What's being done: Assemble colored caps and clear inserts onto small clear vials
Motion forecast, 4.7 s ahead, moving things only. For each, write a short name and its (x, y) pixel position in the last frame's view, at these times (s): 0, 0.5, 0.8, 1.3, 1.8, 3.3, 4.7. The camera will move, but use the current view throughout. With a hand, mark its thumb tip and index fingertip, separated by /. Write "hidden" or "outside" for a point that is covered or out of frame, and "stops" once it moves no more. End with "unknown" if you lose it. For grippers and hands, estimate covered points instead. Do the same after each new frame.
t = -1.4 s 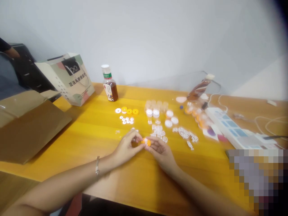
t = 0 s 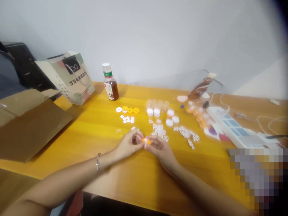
orange round cap: (146, 142) (149, 142) (147, 141) (148, 142) (151, 139) (153, 140) hidden
white round cap: (150, 110) (150, 110) (150, 110) (150, 110) (150, 110) (147, 138) (145, 145)
left hand: (146, 143)/(143, 139) (145, 144)/(149, 143) (144, 140)/(146, 138) (145, 141)/(146, 138) (142, 123)/(144, 122) (146, 143)/(149, 133) (144, 148)/(150, 144)
right hand: (146, 146)/(147, 139) (146, 146)/(147, 139) (147, 144)/(147, 137) (148, 145)/(147, 137) (151, 144)/(153, 135) (150, 145)/(151, 135) (146, 152)/(146, 143)

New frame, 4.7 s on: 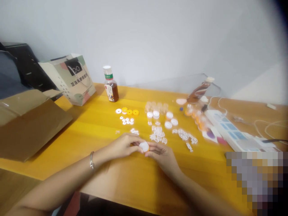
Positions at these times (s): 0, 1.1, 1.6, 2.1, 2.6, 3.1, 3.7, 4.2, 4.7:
orange round cap: hidden (148, 142) (147, 145) (148, 142) (148, 142) (148, 148) (148, 147) (149, 140) (149, 140)
small white gear: hidden (148, 143) (144, 147) (145, 148) (145, 148) (145, 149) (145, 149) (149, 143) (147, 142)
white round cap: (144, 147) hidden (136, 150) hidden hidden hidden hidden (136, 148) (142, 139)
right hand: (145, 153)/(145, 144) (148, 146)/(151, 138) (147, 147)/(148, 144) (150, 142)/(154, 143) (150, 142)/(150, 137) (149, 145)/(146, 141) (147, 149)/(147, 143) (152, 144)/(151, 137) (151, 144)/(151, 137)

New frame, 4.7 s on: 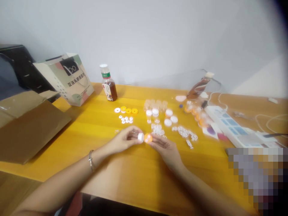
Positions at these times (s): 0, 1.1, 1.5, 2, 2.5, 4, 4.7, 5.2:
white round cap: (141, 138) (144, 142) (144, 144) (142, 143) (144, 144) (145, 145) (143, 153) (145, 154)
left hand: (141, 141)/(142, 135) (143, 144)/(148, 139) (141, 144)/(151, 141) (142, 146)/(147, 141) (142, 145)/(147, 142) (144, 151)/(148, 141) (139, 157)/(146, 153) (143, 160)/(151, 148)
right hand: (150, 143)/(150, 135) (148, 146)/(147, 137) (148, 146)/(147, 139) (148, 147)/(145, 140) (146, 149)/(142, 142) (149, 147)/(149, 139) (170, 126)/(170, 124) (180, 123)/(179, 121)

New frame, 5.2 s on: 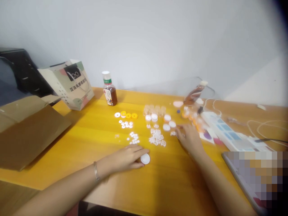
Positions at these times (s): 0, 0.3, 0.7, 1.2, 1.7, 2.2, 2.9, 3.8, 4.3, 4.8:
small white square insert: hidden hidden (174, 131) (157, 141) (165, 136) (157, 138) (145, 139) (143, 142) (143, 141) (142, 144)
small white slotted insert: hidden hidden hidden hidden hidden (151, 136) (139, 138) (142, 142) (142, 141) (141, 144)
left hand: (143, 165)/(151, 153) (144, 162)/(148, 150) (141, 152)/(146, 144) (143, 144)/(148, 141) (153, 141)/(156, 140) (147, 138)/(152, 137) (139, 140)/(140, 135) (141, 142)/(145, 138) (141, 142)/(144, 138) (141, 142)/(145, 141)
right hand: (178, 128)/(177, 126) (176, 135)/(173, 132) (173, 133)/(172, 132) (158, 140)/(160, 142) (164, 135)/(162, 134) (160, 136)/(161, 136) (148, 142)/(146, 142) (146, 144)/(142, 142) (145, 144)/(143, 143) (147, 146)/(143, 145)

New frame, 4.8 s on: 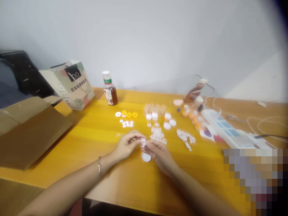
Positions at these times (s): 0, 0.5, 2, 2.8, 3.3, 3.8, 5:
white round cap: (146, 157) (146, 157) (146, 157) (146, 157) (146, 157) hidden (147, 145)
small white square insert: (144, 142) (149, 137) (150, 137) (149, 137) (147, 138) (147, 144) (146, 140)
small white slotted insert: (143, 142) (149, 138) (149, 137) (148, 137) (146, 138) (146, 144) (146, 140)
small round translucent insert: (149, 125) (149, 125) (148, 136) (148, 136) (146, 137) (147, 143) (147, 139)
left hand: (142, 141)/(146, 139) (146, 129)/(149, 127) (147, 136)/(150, 132) (147, 137)/(149, 133) (147, 136)/(147, 132) (147, 144)/(149, 142) (147, 143)/(150, 141)
right hand: (148, 144)/(144, 144) (151, 142)/(152, 140) (150, 141)/(151, 142) (151, 140)/(150, 141) (149, 140)/(148, 142) unknown

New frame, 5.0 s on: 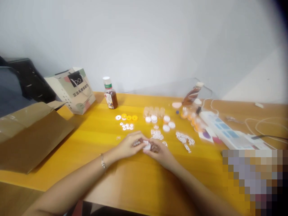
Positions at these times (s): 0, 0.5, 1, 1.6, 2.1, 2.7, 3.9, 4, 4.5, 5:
white round cap: (147, 147) (150, 140) (151, 140) (151, 141) (149, 145) (148, 145) (146, 148) (146, 147) (145, 148) (146, 144)
small white square insert: (146, 143) (150, 136) (151, 135) (150, 137) (149, 140) (148, 140) (145, 143) (145, 142) (145, 144) (146, 140)
small white slotted insert: (145, 143) (150, 137) (151, 135) hidden hidden hidden hidden hidden hidden hidden
small round translucent insert: (146, 142) (150, 135) (151, 134) hidden hidden hidden hidden hidden hidden hidden
small clear vial: (146, 112) (146, 112) (142, 113) (150, 136) (148, 140) (147, 140) (145, 143) (145, 142) (145, 144) (146, 140)
left hand: (146, 145)/(149, 144) (145, 115)/(145, 112) (145, 115)/(144, 114) (149, 136)/(150, 133) (148, 137)/(151, 136) (147, 138)/(150, 128) (145, 141)/(150, 137) (144, 142)/(150, 134) (145, 139)/(145, 140) (146, 135)/(147, 133)
right hand: (145, 151)/(145, 146) (149, 144)/(150, 137) (151, 142)/(149, 138) (149, 144)/(147, 140) (149, 145)/(148, 148) (148, 145)/(147, 147) (147, 147)/(146, 149) (146, 147)/(145, 149) (146, 147)/(145, 150) (149, 142)/(147, 149)

